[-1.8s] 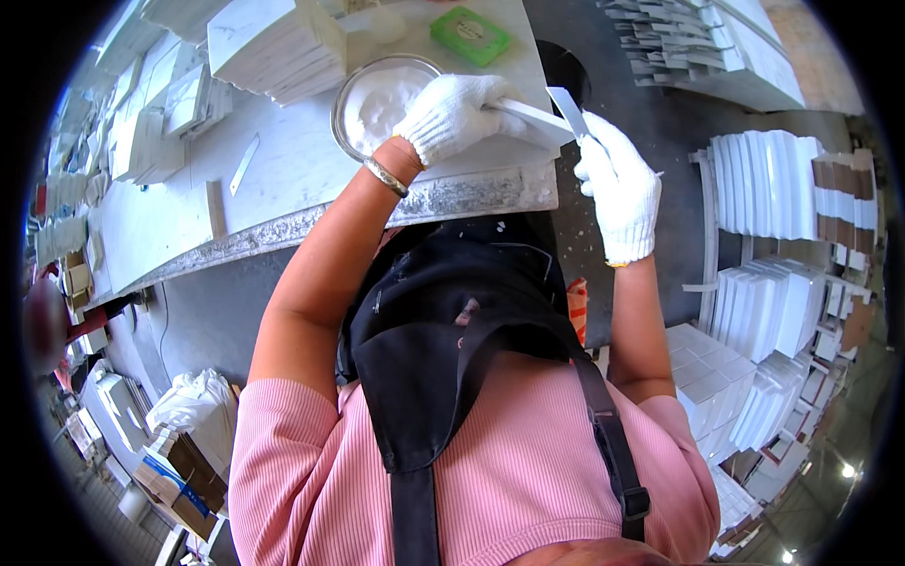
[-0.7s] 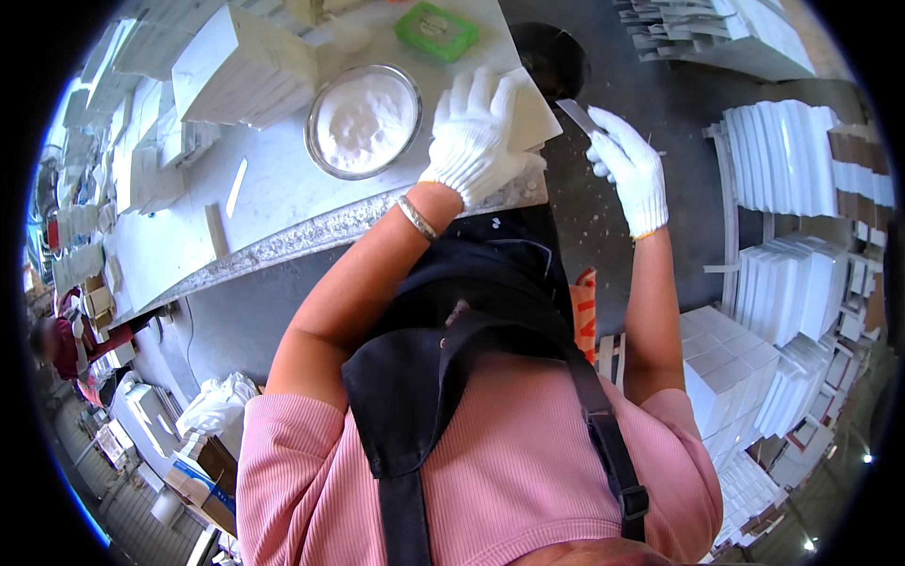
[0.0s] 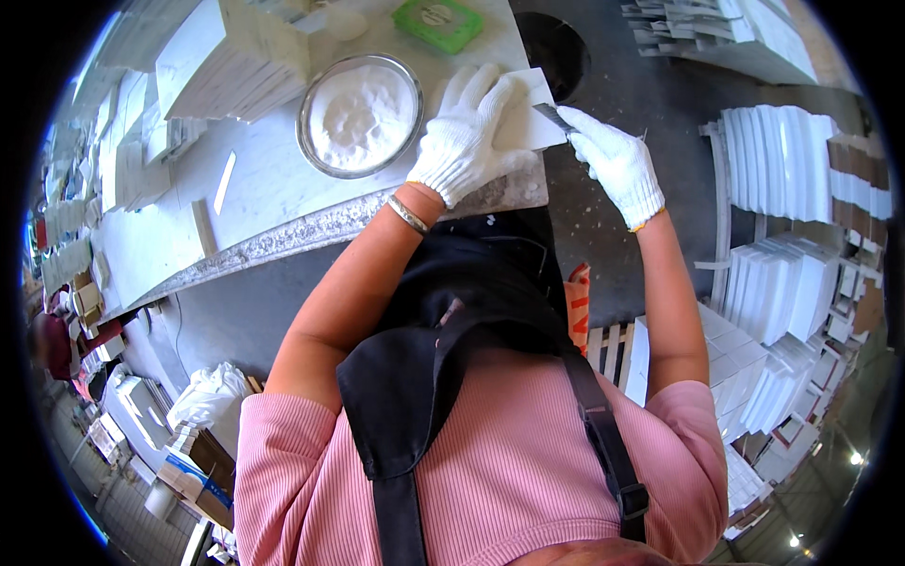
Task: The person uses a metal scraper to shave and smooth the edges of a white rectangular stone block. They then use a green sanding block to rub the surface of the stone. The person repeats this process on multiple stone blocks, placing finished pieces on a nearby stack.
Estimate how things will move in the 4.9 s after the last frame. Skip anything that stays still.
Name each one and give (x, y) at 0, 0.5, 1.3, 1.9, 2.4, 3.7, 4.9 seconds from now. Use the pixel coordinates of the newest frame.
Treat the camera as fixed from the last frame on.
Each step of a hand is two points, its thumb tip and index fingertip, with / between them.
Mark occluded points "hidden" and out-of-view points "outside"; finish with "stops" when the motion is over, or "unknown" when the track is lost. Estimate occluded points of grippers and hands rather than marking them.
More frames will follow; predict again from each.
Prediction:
metal scraper blade: (554, 117) (542, 114) (549, 105) (541, 116) (522, 132) (549, 94) (522, 109)
left hand: (523, 151)/(517, 79) (519, 151)/(516, 82) (525, 148)/(515, 75) (520, 149)/(515, 79) (522, 147)/(513, 78) (507, 115)/(506, 84) (504, 110)/(497, 82)
right hand: (576, 139)/(566, 113) (570, 134)/(552, 108) (572, 127)/(558, 104) (563, 137)/(551, 112) (544, 154)/(528, 130) (589, 96)/(563, 78) (564, 100)/(537, 90)

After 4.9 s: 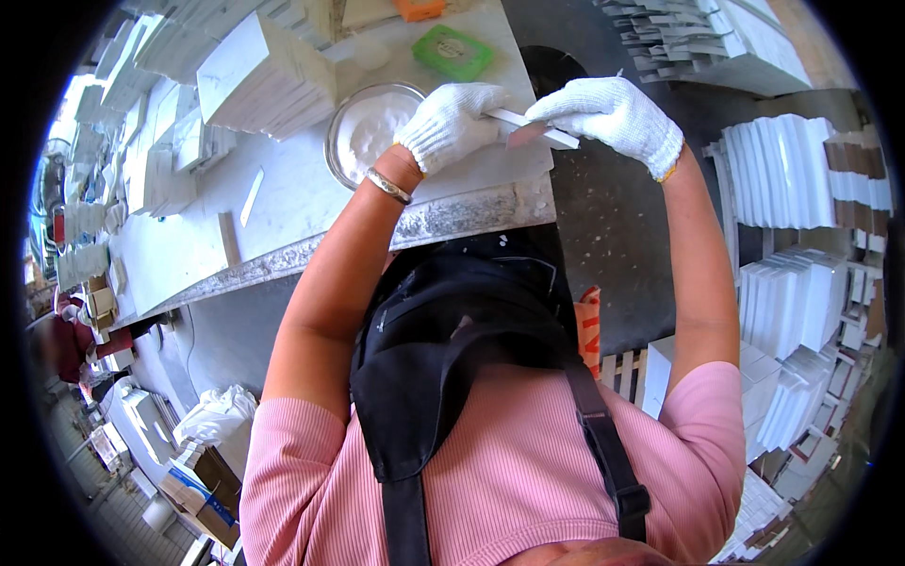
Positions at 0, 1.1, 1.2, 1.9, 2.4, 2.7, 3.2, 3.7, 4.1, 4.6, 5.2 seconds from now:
square white marble tile: (534, 130) (546, 171) (548, 172) (549, 164) (547, 162) (550, 162) (558, 164) (505, 212) (498, 227) (525, 188) (517, 146)
metal scraper blade: (529, 133) (562, 144) (564, 145) (556, 172) (554, 169) (554, 184) (612, 167) (580, 167) (559, 186) (563, 158) (553, 145)
left hand: (513, 136)/(506, 111) (535, 208)/(552, 140) (540, 204)/(556, 135) (539, 200)/(550, 131) (535, 199)/(545, 129) (541, 196)/(553, 135) (565, 206)/(544, 135) (451, 154)/(542, 179) (446, 165)/(534, 184) (465, 126)/(549, 156) (508, 172)/(462, 122)
right hand: (565, 123)/(541, 115) (571, 164)/(561, 147) (572, 162)/(562, 146) (569, 185)/(554, 167) (566, 181)/(554, 164) (571, 195)/(554, 178) (625, 186)/(621, 158) (600, 177)/(595, 160) (581, 196)/(576, 179) (586, 171)/(575, 171) (573, 159)/(563, 157)

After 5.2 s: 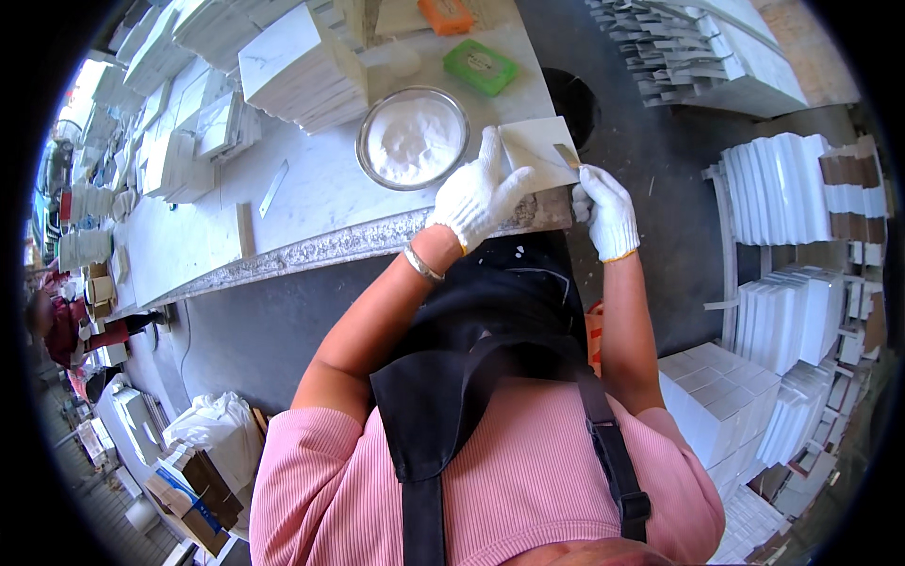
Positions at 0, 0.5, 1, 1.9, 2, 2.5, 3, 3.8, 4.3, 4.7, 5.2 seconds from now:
metal scraper blade: (568, 157) (538, 150) (283, 269) (285, 271) (288, 273) (284, 248) (273, 209) (284, 286) (284, 272) (298, 248) (321, 240)
long metal blade with hole: (273, 188) (273, 188) (273, 188) (273, 188) (273, 188) (273, 188) (273, 188) (290, 213) (276, 228) (310, 233) (343, 262)
left hand: (530, 177)/(486, 131) (532, 200)/(537, 185) (291, 282)/(314, 270) (291, 285)/(312, 275) (295, 284)/(312, 272) (292, 258)/(311, 259) (276, 213)/(287, 221) (286, 298)/(307, 297) (293, 288)/(310, 276) (310, 265)/(327, 255) (338, 256)/(348, 265)
right hand: (586, 170)/(576, 169) (554, 182)/(556, 146) (310, 226)/(286, 190) (291, 220)/(279, 181) (294, 221)/(281, 187) (327, 224)/(304, 189) (325, 221)/(311, 192) (298, 230)/(282, 190) (304, 253)/(291, 242) (329, 184)/(326, 187) (371, 271)/(343, 235)

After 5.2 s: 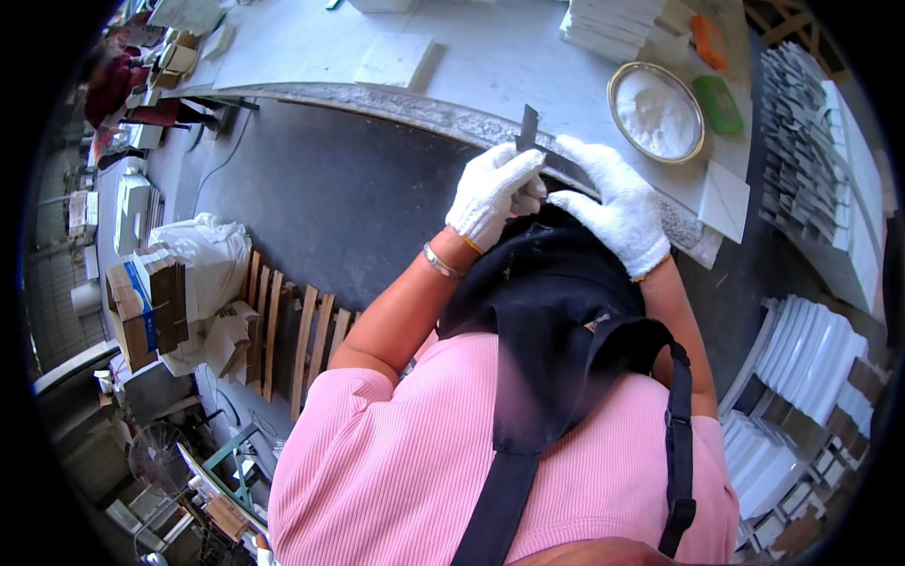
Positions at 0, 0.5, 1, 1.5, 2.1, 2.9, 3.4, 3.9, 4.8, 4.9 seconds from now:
metal scraper blade: (527, 129) (551, 154) (556, 152) (561, 140) (561, 145) (562, 135) (554, 146) (562, 126) (555, 136) (555, 137)
long metal blade with hole: (563, 164) (578, 150) (562, 124) (537, 132) (556, 115) (537, 131) hidden hidden (570, 110) (570, 108)
left hand: (535, 155)/(534, 170) (555, 174)/(564, 180) (549, 169)/(550, 186) (554, 169)/(552, 183) (552, 165)/(557, 172) (543, 171)/(546, 177) (544, 168)/(551, 171) (543, 154)/(549, 153) (542, 154)/(543, 168) (542, 154)/(545, 168)
right hand: (564, 190)/(567, 141) (583, 178)/(585, 158) (579, 153)/(577, 136) (562, 172)/(552, 147) (584, 150)/(577, 126) (562, 168)/(551, 140) (571, 159)/(564, 132) (555, 163)/(545, 136) (581, 143)/(578, 116) (584, 143)/(581, 115)

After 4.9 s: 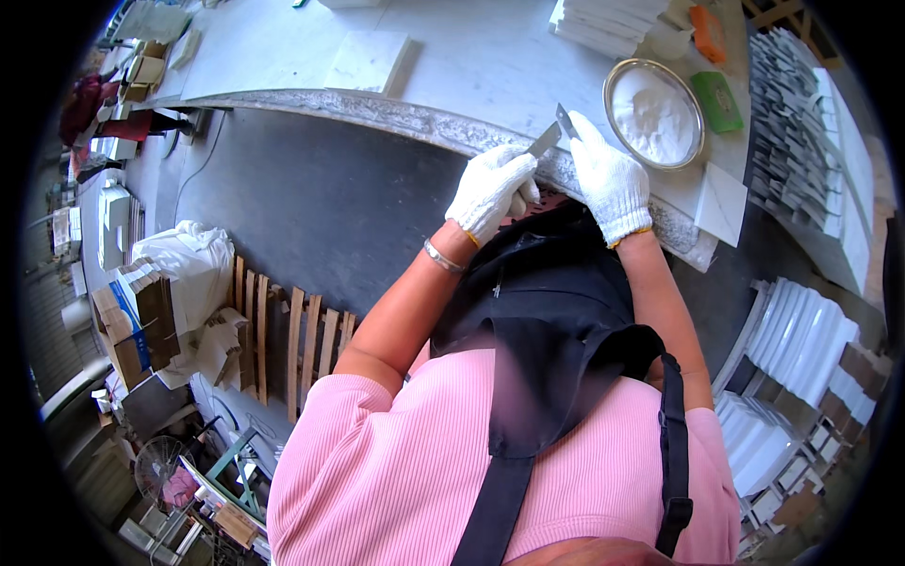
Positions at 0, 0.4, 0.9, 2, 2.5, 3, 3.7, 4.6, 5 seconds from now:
long metal blade with hole: (566, 122) (538, 132) hidden (550, 127) (548, 130) (545, 133) hidden (569, 119) (526, 146)
left hand: (531, 159)/(533, 174) (530, 161)/(536, 173) (533, 161)/(537, 171) (528, 162)/(536, 166) (522, 164)/(524, 182) (516, 162)/(525, 171) (523, 166)/(529, 166) (517, 157)/(513, 134) (516, 153)/(519, 145)
right hand: (574, 144)/(571, 114) (561, 161)/(551, 130) (558, 167)/(544, 134) (575, 152)/(569, 129) (567, 158)/(570, 150) (569, 162)/(568, 155) (571, 170)/(567, 160) (579, 143)/(581, 120) (541, 175)/(532, 144)

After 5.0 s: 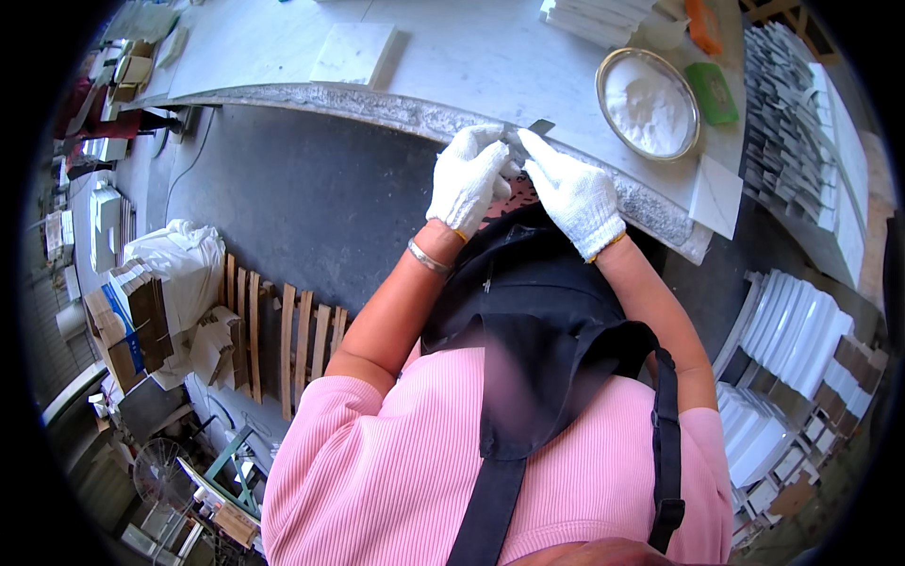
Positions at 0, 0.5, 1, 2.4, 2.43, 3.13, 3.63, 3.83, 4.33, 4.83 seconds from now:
square white marble tile: (717, 197) (717, 197) (717, 197) (717, 197) (717, 197) (728, 212) (722, 210) (722, 217) (732, 204) (724, 200)
metal scraper blade: (536, 129) (529, 133) (527, 135) (534, 132) (556, 138) (755, 276) (733, 237) (726, 225) (741, 203) (732, 195)
long metal blade with hole: (516, 137) (550, 113) (527, 126) (520, 42) stops
left hand: (506, 144)/(509, 136) (505, 141)/(510, 137) (504, 143)/(509, 134) (507, 156)/(527, 142) (520, 166)/(540, 157) (698, 235)/(726, 189) (692, 228)/(731, 183) (693, 233)/(735, 189) (710, 242)/(742, 153) (707, 233)/(737, 145)
right hand: (532, 166)/(523, 134) (563, 139)/(557, 110) (548, 150)/(541, 120) (552, 154)/(544, 125) (553, 166)/(545, 137) (749, 283)/(739, 267) (737, 248)/(730, 233) (729, 239)/(723, 221) (746, 222)/(741, 201) (746, 215)/(740, 190)

